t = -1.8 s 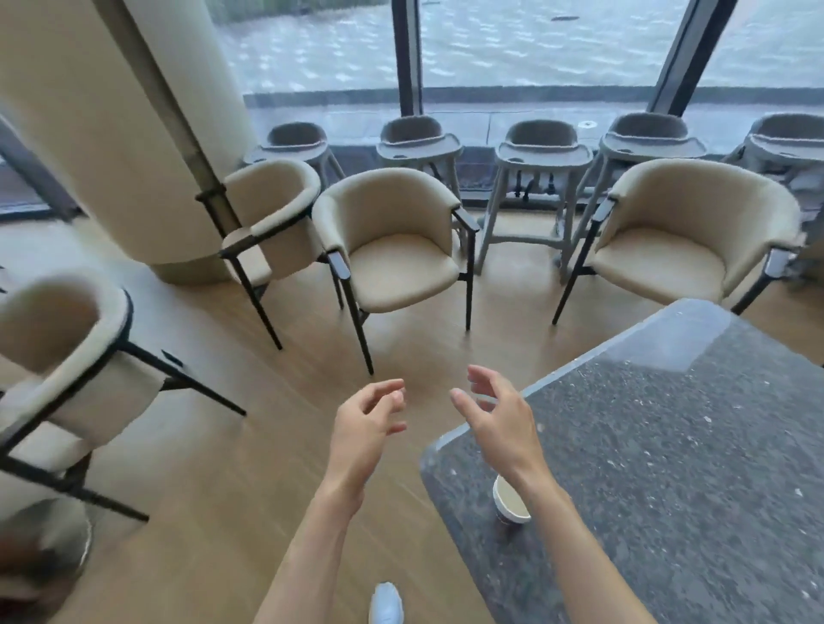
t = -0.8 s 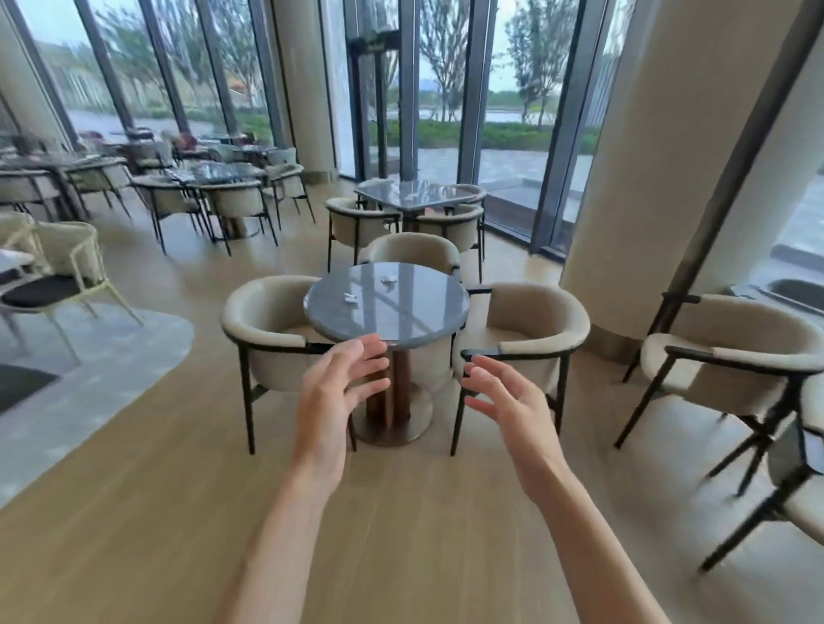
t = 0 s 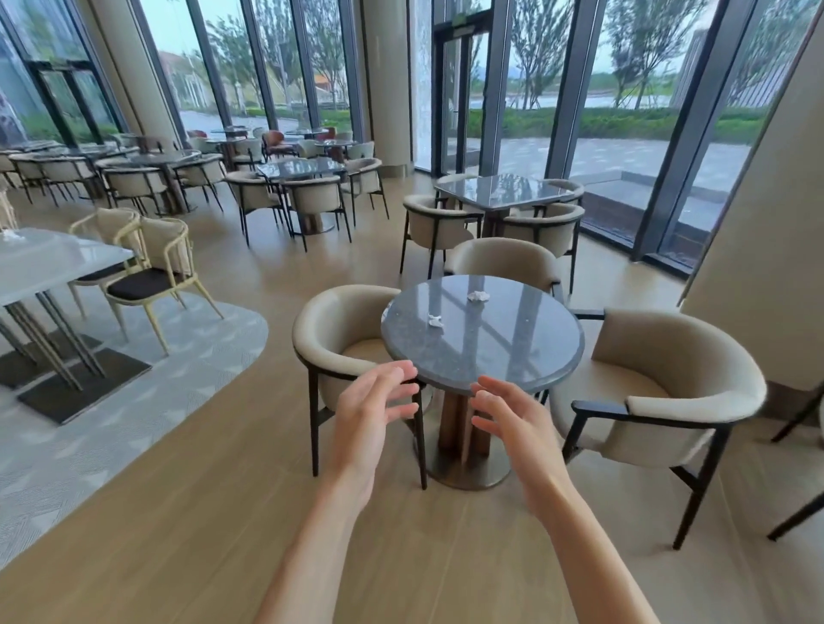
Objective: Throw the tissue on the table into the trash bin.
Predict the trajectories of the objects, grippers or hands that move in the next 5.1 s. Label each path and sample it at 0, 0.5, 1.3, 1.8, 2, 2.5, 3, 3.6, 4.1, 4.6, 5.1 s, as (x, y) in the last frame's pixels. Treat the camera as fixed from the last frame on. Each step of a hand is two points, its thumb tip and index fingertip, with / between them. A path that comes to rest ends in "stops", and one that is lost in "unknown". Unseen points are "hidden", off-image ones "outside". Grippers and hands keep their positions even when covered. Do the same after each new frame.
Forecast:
small crumpled white tissue: (435, 322) (435, 322) (435, 322) (438, 320) (438, 329) (455, 317) (442, 305) (387, 292) (293, 287) (265, 289) (244, 256)
crumpled white tissue wad: (478, 296) (478, 296) (478, 296) (478, 296) (478, 296) (476, 296) (469, 322) (405, 286) (322, 291) (294, 283) (272, 252)
left hand: (392, 374)/(413, 370) (406, 307)/(415, 304) (428, 297)/(427, 291) (445, 314)/(436, 306) (446, 323)/(439, 316) (456, 308)/(457, 307) (443, 295)/(443, 294) (391, 280)/(389, 281) (299, 276)/(295, 273) (268, 279)/(265, 273) (245, 245)/(245, 242)
right hand: (478, 394)/(476, 375) (459, 319)/(457, 310) (454, 297)/(455, 296) (464, 299)/(466, 299) (468, 298)/(470, 299) (478, 290)/(475, 283) (474, 307)/(467, 309) (413, 273)/(404, 271) (330, 283)/(315, 275) (297, 272)/(286, 267) (271, 242)/(267, 239)

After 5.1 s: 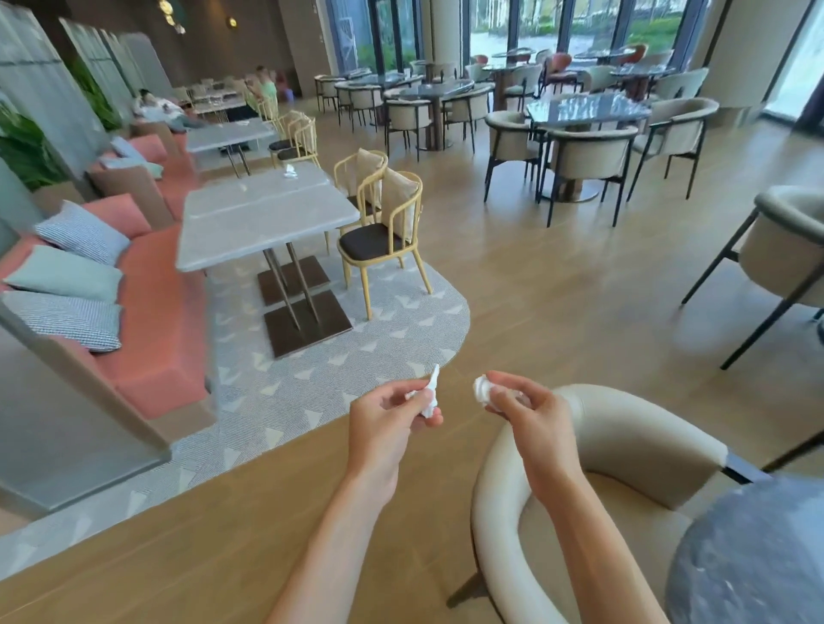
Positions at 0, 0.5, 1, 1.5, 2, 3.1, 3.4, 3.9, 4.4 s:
small crumpled white tissue: (427, 395) (429, 285) (478, 199) (568, 159) (589, 126) (692, 73) (714, 75) (788, 51) outside
crumpled white tissue wad: (489, 392) (476, 298) (514, 230) (588, 174) (607, 145) (715, 86) (736, 88) (807, 66) outside
left hand: (430, 397)/(431, 390) (431, 286)/(429, 283) (480, 203)/(478, 198) (567, 162)/(570, 159) (591, 127)/(590, 127) (693, 73)/(691, 72) (714, 77)/(714, 75) (789, 52)/(789, 50) outside
right hand: (492, 395)/(484, 392) (472, 291)/(469, 277) (505, 215)/(506, 207) (582, 161)/(583, 153) (602, 134)/(602, 127) (712, 76)/(715, 72) (734, 78)/(736, 74) (805, 55)/(808, 52) outside

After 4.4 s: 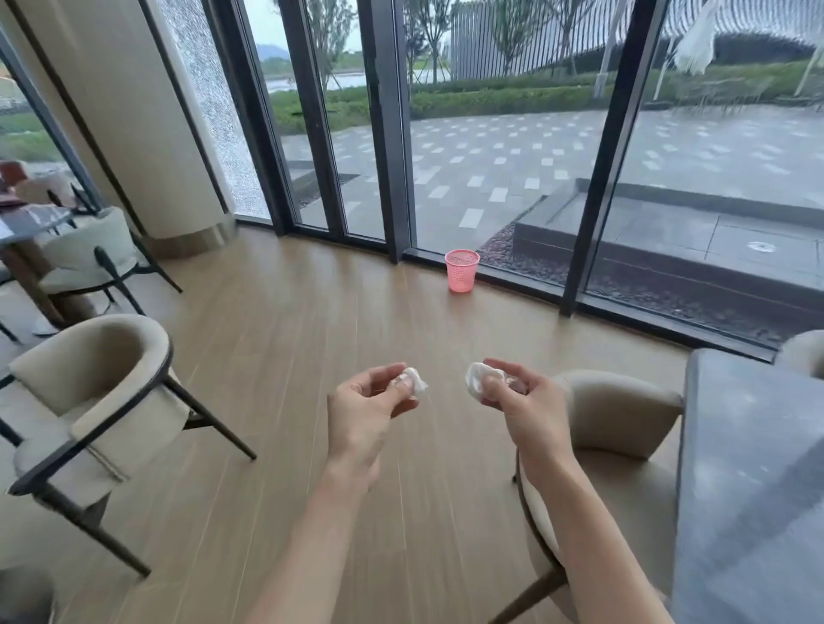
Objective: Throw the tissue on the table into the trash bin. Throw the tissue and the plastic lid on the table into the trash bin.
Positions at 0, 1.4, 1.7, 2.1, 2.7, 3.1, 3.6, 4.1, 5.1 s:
small crumpled white tissue: (412, 381) (428, 172) (428, 155) (431, 157) (448, 163) (457, 193) (458, 252) (459, 224) (460, 154)
crumpled white tissue wad: (483, 380) (457, 189) (456, 168) (455, 169) (473, 176) (471, 200) (463, 255) stops
left hand: (410, 381)/(407, 373) (430, 182)/(429, 180) (431, 164)/(429, 162) (433, 165)/(433, 165) (449, 168)/(449, 166) (454, 195)/(457, 192) (458, 250)/(459, 253) (458, 246)/(460, 248) (485, 143)/(489, 142)
right hand: (485, 382)/(481, 364) (457, 187)/(456, 183) (456, 168)/(453, 161) (455, 168)/(453, 163) (473, 173)/(473, 171) (471, 195)/(471, 197) (463, 249)/(463, 252) (464, 246)/(464, 249) (494, 149)/(495, 148)

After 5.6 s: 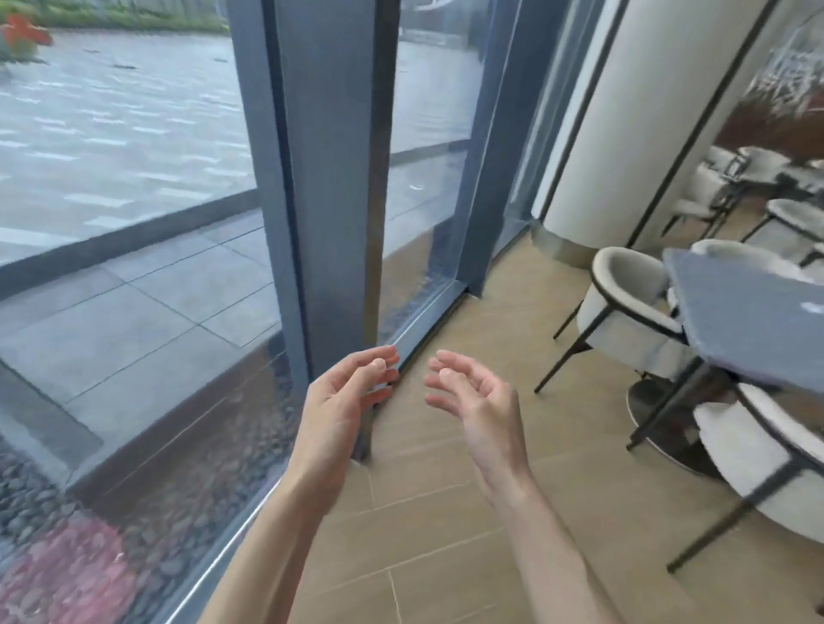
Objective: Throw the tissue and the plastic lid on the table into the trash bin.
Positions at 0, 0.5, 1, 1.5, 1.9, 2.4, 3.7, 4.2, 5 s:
left hand: (379, 366)/(399, 354) outside outside outside outside outside outside outside outside
right hand: (444, 373)/(436, 361) outside outside outside outside outside outside outside outside

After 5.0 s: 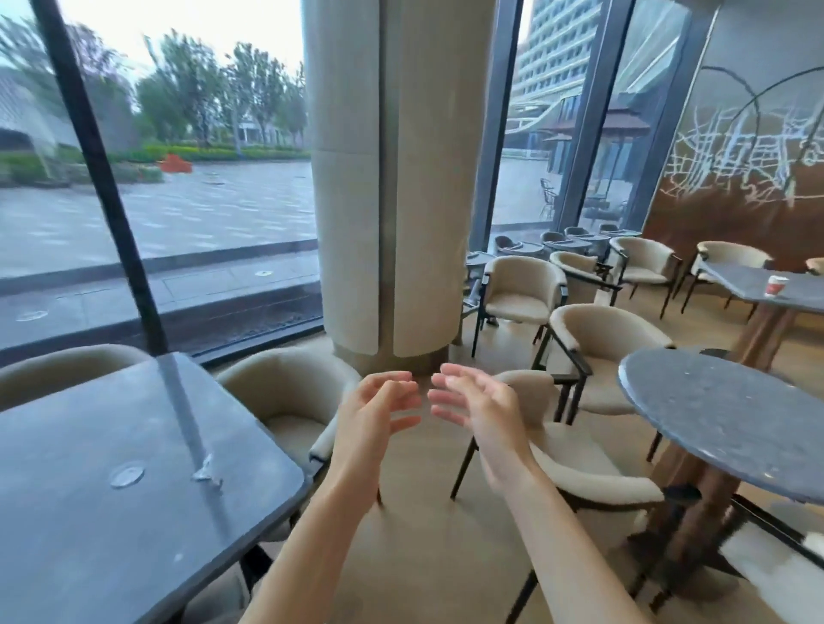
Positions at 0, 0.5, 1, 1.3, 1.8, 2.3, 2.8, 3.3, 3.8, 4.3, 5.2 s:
twisted white tissue: (207, 473) (207, 473) (207, 473) (207, 473) (202, 466) (197, 487) (127, 498) (106, 512) (86, 507) (136, 504) outside
clear round plastic lid: (126, 475) (126, 475) (126, 475) (126, 475) (126, 475) (126, 475) (121, 476) (121, 489) (85, 472) (116, 445) outside
left hand: (398, 385)/(412, 377) (270, 374)/(282, 365) (179, 399)/(188, 389) (176, 414)/(178, 407) (211, 450)/(198, 450) (197, 477)/(207, 478) (140, 479)/(131, 482) (116, 492)/(109, 492) (93, 482)/(88, 484) (155, 458)/(151, 459) outside
right hand: (450, 378)/(440, 369) (334, 350)/(327, 349) (229, 358)/(223, 359) (206, 373)/(197, 372) (190, 410)/(181, 414) (165, 440)/(157, 445) (136, 481)/(103, 467) (129, 493)/(128, 481) (96, 471)/(74, 462) (141, 438)/(85, 440) outside

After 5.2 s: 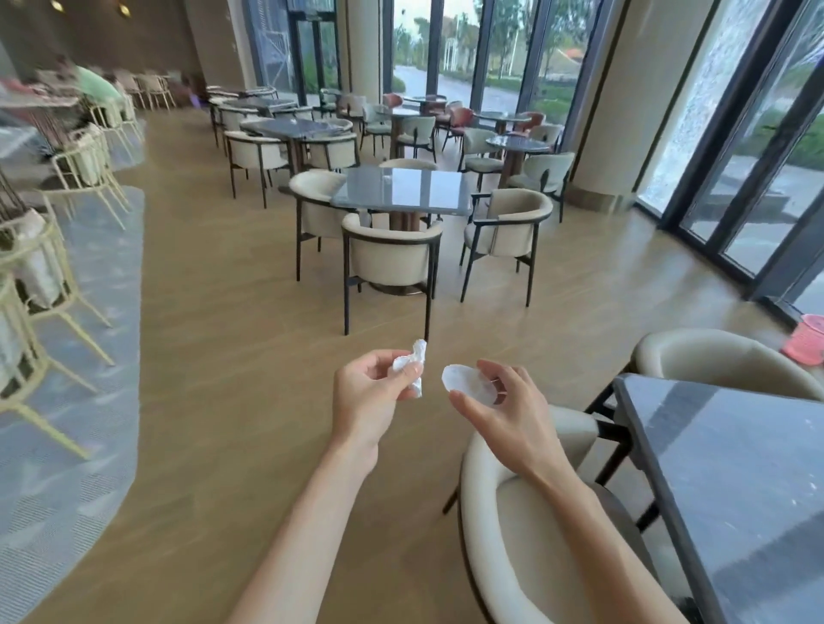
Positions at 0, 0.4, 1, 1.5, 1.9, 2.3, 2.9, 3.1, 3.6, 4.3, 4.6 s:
twisted white tissue: (412, 365) (360, 303) (388, 215) (412, 181) (473, 178) (549, 166) (619, 159) (643, 156) (705, 165) (781, 178) (818, 178)
clear round plastic lid: (469, 383) (423, 312) (430, 227) (449, 202) (501, 199) (576, 188) (638, 184) (659, 180) (722, 188) (805, 196) outside
left hand: (417, 366)/(415, 363) (365, 303)/(364, 300) (392, 217)/(390, 216) (416, 185)/(416, 186) (477, 182)/(477, 185) (553, 170)/(552, 173) (623, 164)/(622, 167) (647, 160)/(646, 163) (709, 170)/(708, 171) (783, 182)/(780, 185) (822, 181)/(819, 182)
right hand: (453, 390)/(478, 358) (412, 317)/(430, 294) (421, 227)/(435, 218) (440, 199)/(456, 197) (493, 194)/(509, 195) (567, 184)/(583, 184) (630, 180)/(645, 180) (651, 176)/(667, 176) (714, 184)/(730, 185) (797, 193)/(812, 192) outside

